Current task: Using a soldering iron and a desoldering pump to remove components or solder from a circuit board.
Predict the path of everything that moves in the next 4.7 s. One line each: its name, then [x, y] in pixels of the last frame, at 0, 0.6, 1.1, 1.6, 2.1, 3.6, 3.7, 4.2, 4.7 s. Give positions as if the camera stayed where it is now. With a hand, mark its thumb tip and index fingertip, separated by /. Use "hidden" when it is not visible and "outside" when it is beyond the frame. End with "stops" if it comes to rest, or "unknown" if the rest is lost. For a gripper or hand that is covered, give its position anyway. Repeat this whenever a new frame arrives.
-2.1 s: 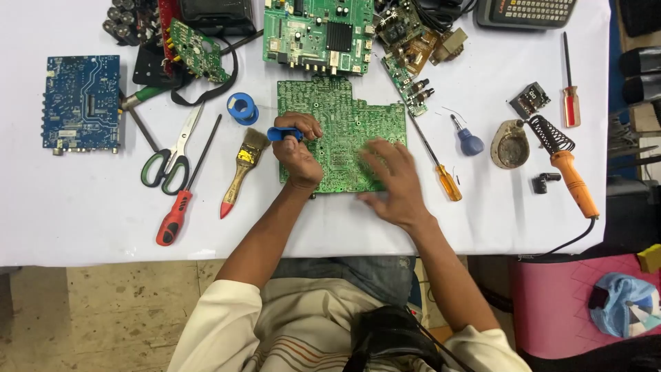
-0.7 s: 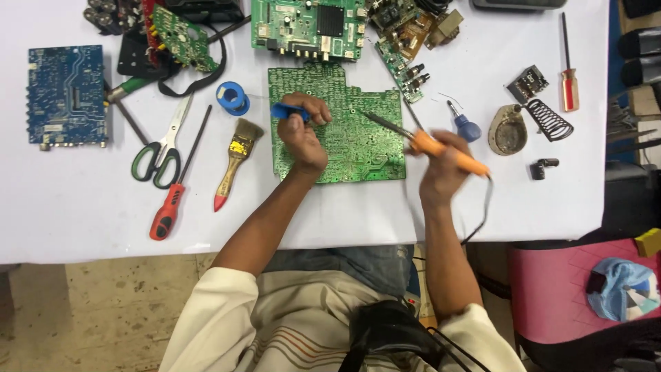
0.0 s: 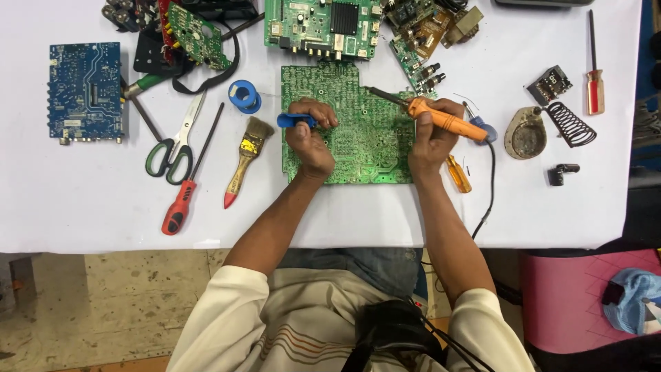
orange soldering iron: [430, 114] [441, 139] [441, 79] [412, 119] [400, 124] stops
blue desoldering pump: [297, 121] [285, 117] [294, 100] [297, 99] [302, 103] [299, 111] [300, 109] [319, 102] [321, 103]
left hand: [300, 123]/[319, 120] [281, 118]/[307, 118] [296, 102]/[316, 102] [297, 103]/[320, 104] [305, 106]/[328, 109] [289, 116]/[324, 113] [296, 110]/[325, 113] [320, 104]/[341, 111] [326, 109]/[342, 108]
right hand: [428, 112]/[433, 106] [447, 139]/[451, 135] [431, 74]/[432, 60] [406, 115]/[399, 103] [395, 120]/[390, 108] [401, 116]/[395, 107] [401, 117]/[394, 107] [402, 120]/[393, 111] [398, 123]/[390, 113]

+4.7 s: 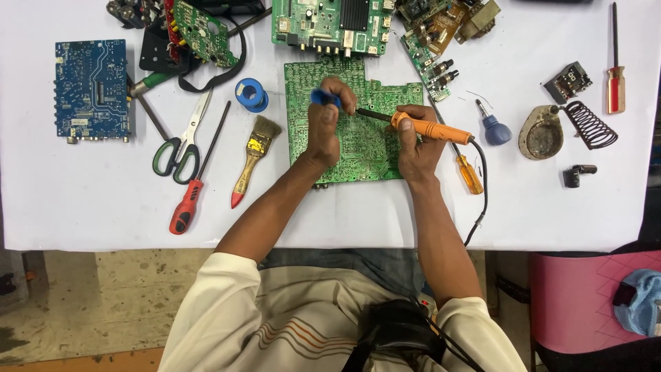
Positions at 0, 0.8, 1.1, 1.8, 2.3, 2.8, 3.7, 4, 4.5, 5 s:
orange soldering iron: [411, 124] [410, 126] [408, 126] [407, 126] [407, 129] [408, 129] [454, 144] [423, 160] [399, 154] [479, 121]
blue desoldering pump: [326, 99] [333, 106] [334, 98] [322, 104] [324, 100] [327, 100] [360, 113] [378, 116] [379, 123] [304, 100]
left hand: [332, 105]/[348, 104] [348, 113]/[353, 106] [350, 106]/[354, 104] [336, 104]/[345, 107] [337, 102]/[348, 104] [339, 103]/[352, 102] [364, 120]/[371, 108] [379, 125]/[380, 113] [385, 135]/[376, 130] [314, 109]/[328, 107]
right hand: [406, 119]/[397, 109] [405, 121]/[399, 109] [404, 121]/[397, 109] [403, 120]/[396, 111] [402, 124]/[396, 114] [402, 124]/[397, 114] [451, 160]/[473, 120] [401, 184]/[418, 148] [373, 176]/[393, 145] [484, 135]/[481, 98]

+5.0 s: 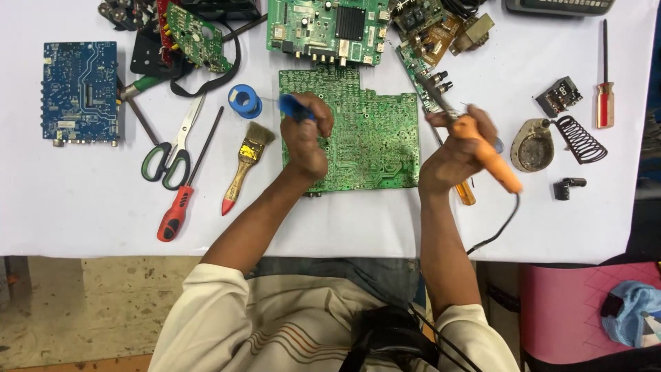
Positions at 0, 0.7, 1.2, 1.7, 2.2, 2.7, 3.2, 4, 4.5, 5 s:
orange soldering iron: [471, 134] [403, 138] [405, 140] [401, 142] [387, 140] [388, 143] [391, 139] [398, 136] stops
blue desoldering pump: [297, 109] [317, 109] [319, 113] [317, 113] [318, 117] [310, 118] [313, 109] [312, 102] [311, 99] [320, 108]
left hand: [307, 118]/[322, 116] [331, 119]/[340, 115] [330, 119]/[340, 116] [331, 118]/[338, 114] [331, 123]/[338, 120] [321, 123]/[329, 120] [324, 114]/[333, 108] [326, 107]/[337, 101] [329, 105]/[340, 98] [332, 112]/[343, 107]
right hand: [476, 149]/[473, 111] [396, 133]/[387, 120] [399, 134]/[389, 123] [396, 135]/[388, 122] [378, 134]/[375, 120] [379, 137]/[374, 124] [382, 132]/[380, 117] [390, 130]/[391, 119] stops

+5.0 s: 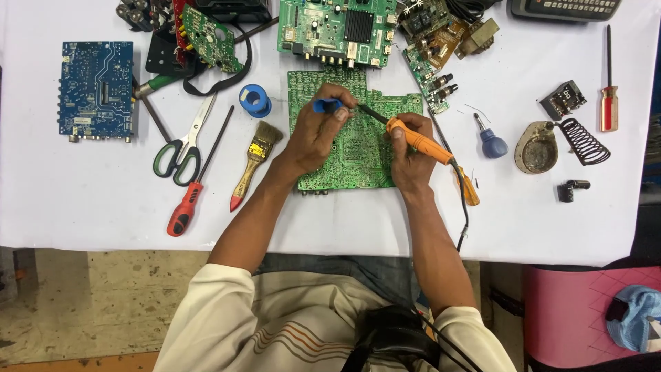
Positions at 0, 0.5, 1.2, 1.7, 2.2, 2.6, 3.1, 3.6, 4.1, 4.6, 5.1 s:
blue desoldering pump: [328, 106] [326, 103] [320, 111] [320, 113] [314, 107] [313, 106] [319, 112] [324, 115] [323, 109] [327, 116] [317, 118]
left hand: [340, 110]/[351, 105] [341, 108]/[350, 104] [337, 111]/[344, 107] [338, 115]/[348, 111] [331, 107]/[342, 105] [330, 106]/[341, 105] [336, 113]/[346, 111] [336, 118]/[348, 115] [337, 115]/[351, 112] [341, 120]/[352, 121] [332, 118]/[343, 119]
right hand: [398, 127]/[399, 116] [397, 129]/[398, 119] [400, 131]/[405, 125] [404, 133]/[408, 130] [402, 133]/[404, 129] [404, 132]/[407, 129] [405, 136]/[407, 135] stops

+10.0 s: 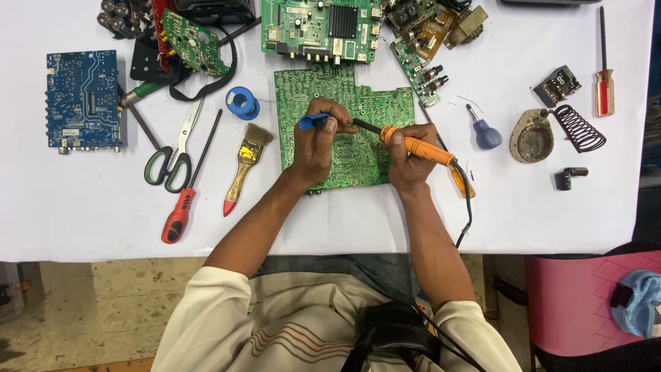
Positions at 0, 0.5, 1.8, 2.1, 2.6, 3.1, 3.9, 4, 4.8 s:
orange soldering iron: [401, 141] [403, 141] [417, 143] [432, 156] [431, 140] [455, 129] [420, 137] [419, 137] [404, 139]
blue desoldering pump: [315, 121] [319, 122] [337, 122] [345, 116] [347, 111] [339, 111] [328, 108] [323, 109] [320, 125]
left hand: [330, 120]/[342, 119] [335, 120]/[347, 120] [350, 125]/[358, 114] [359, 127]/[365, 106] [362, 122]/[372, 100] [363, 124]/[367, 100] [346, 119]/[357, 97] [346, 119]/[351, 99] [341, 121]/[344, 116]
right hand: [396, 133]/[398, 136] [398, 133]/[401, 136] [403, 143]/[406, 133] [409, 144]/[406, 141] [410, 122]/[407, 118] [458, 121]/[454, 106] [420, 136]/[418, 127] [419, 137]/[419, 127] [402, 137]/[404, 132]

